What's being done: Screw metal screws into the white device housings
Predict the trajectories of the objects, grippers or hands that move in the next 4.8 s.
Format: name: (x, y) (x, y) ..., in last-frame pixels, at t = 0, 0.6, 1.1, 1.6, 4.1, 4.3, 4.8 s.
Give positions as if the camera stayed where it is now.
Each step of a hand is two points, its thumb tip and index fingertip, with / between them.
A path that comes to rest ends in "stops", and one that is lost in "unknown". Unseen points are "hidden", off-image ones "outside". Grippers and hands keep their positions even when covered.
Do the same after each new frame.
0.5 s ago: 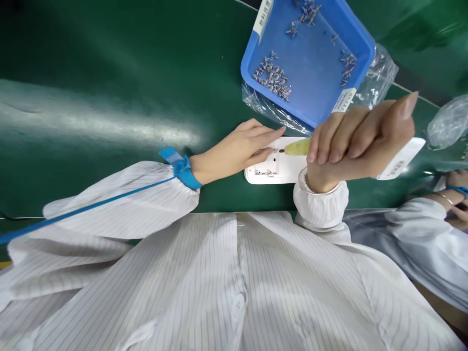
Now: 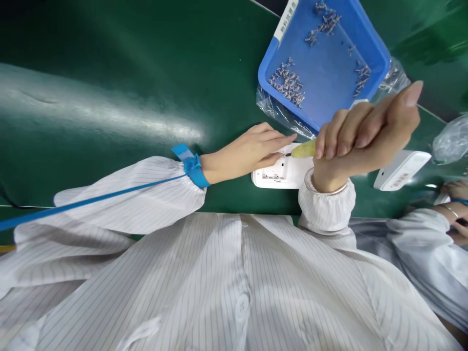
white device housing: (285, 167) (295, 166) (329, 173) (332, 178) hidden hidden hidden
yellow-handled screwdriver: (305, 150) (291, 169) (342, 192) (318, 157) (336, 196) (339, 197) hidden
right hand: (426, 78)/(366, 147) (299, 227)/(298, 222) (440, 243)/(366, 239) (393, 119)/(332, 157) (317, 156)/(311, 165) (320, 156)/(312, 165) (322, 160)/(315, 168)

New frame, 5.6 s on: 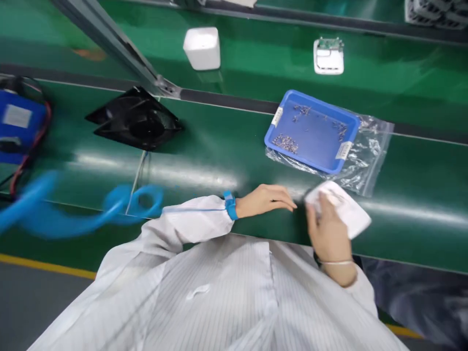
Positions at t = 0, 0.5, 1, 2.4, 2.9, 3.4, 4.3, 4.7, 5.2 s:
white device housing: (340, 209) (302, 191) (301, 190) (290, 208) (289, 207) (293, 207) (291, 210) (290, 209) (287, 208)
yellow-handled screwdriver: hidden (314, 223) (302, 243) hidden hidden (297, 201) (289, 202) stops
left hand: (294, 211)/(296, 212) (289, 206)/(287, 200) (286, 227)/(285, 221) (284, 204)/(285, 203) (287, 204)/(298, 188) (287, 203)/(303, 186) (285, 203)/(300, 190) (278, 220)/(288, 207) (274, 226)/(274, 215)
right hand: (324, 211)/(333, 197) (298, 208)/(294, 197) (289, 226)/(284, 221) (274, 228)/(267, 220) (275, 231)/(267, 223) (311, 187)/(294, 186) (279, 231)/(290, 229) (275, 244)/(287, 238) (289, 238)/(289, 237)

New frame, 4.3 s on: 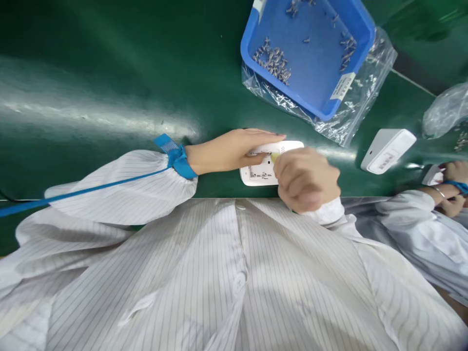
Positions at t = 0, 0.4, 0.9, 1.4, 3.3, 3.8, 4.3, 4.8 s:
white device housing: (269, 164) (268, 163) (263, 162) (263, 162) hidden hidden outside outside
white device housing: (388, 151) (388, 151) (388, 151) (388, 151) (388, 151) (388, 151) (377, 158) (272, 180)
left hand: (269, 158)/(287, 140) (260, 180)/(274, 162) (255, 187)/(252, 174) (256, 186)/(250, 177) unknown
right hand: (267, 196)/(272, 187) (265, 214)/(271, 198) (285, 205)/(276, 198) (284, 211)/(280, 201) (304, 143)/(298, 153) (302, 145)/(294, 154) (351, 168)/(354, 167) (316, 87)/(308, 81)

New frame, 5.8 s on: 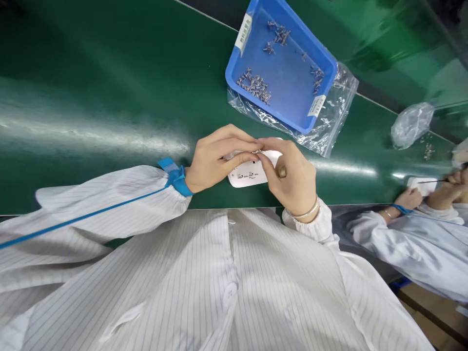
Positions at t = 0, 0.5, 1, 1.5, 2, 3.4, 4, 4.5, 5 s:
yellow-handled screwdriver: (282, 171) (287, 172) (289, 182) (287, 182) (274, 187) (276, 148) (268, 142) (264, 145) (261, 162)
left hand: (257, 157)/(260, 153) (260, 162)/(258, 146) (263, 164)/(261, 159) (263, 174)/(254, 171) (251, 169)/(254, 166) (255, 154)/(267, 136) (256, 156)/(267, 142) stops
right hand: (262, 157)/(258, 145) (262, 160)/(258, 157) (271, 167)/(260, 170) (265, 171)/(260, 177) (258, 177)/(255, 175) (332, 72)/(304, 119) (326, 66)/(310, 121) (317, 82)/(302, 118) (265, 201)/(273, 199)

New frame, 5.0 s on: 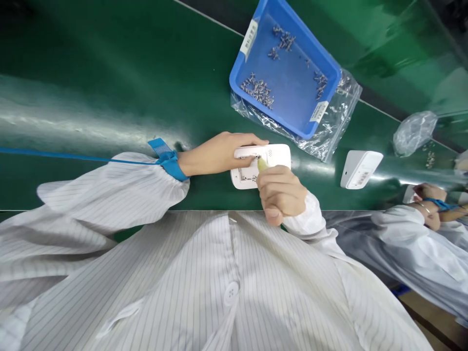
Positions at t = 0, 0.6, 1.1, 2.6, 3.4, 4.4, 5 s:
white device housing: (260, 166) (234, 40) outside outside hidden hidden hidden
white device housing: (361, 170) (361, 170) (361, 170) (253, 190) (259, 169) stops
yellow-handled screwdriver: (262, 166) (296, 180) (311, 187) hidden hidden (294, 188) (296, 183)
right hand: (265, 204)/(272, 202) (298, 174)/(298, 187) (276, 169)/(278, 180) (319, 99)/(319, 100) (271, 169)/(269, 154) (273, 175)/(274, 169) (263, 187)/(254, 182)

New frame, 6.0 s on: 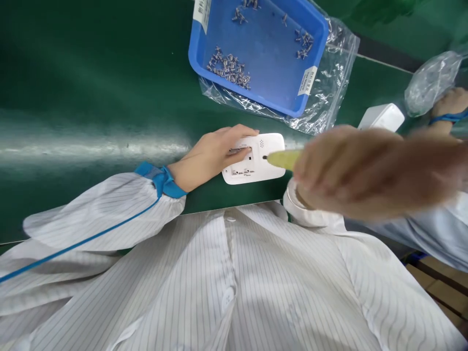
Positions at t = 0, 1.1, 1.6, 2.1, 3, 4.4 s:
white device housing: (254, 159) (249, 164) (256, 162) outside hidden hidden
white device housing: (382, 119) (382, 119) (382, 119) (382, 119) (382, 119) (339, 145)
yellow-handled screwdriver: (284, 159) hidden (303, 155) (305, 155) (306, 155) hidden
left hand: (248, 152)/(256, 135) (247, 153)/(259, 137) (263, 152)/(276, 130) unknown

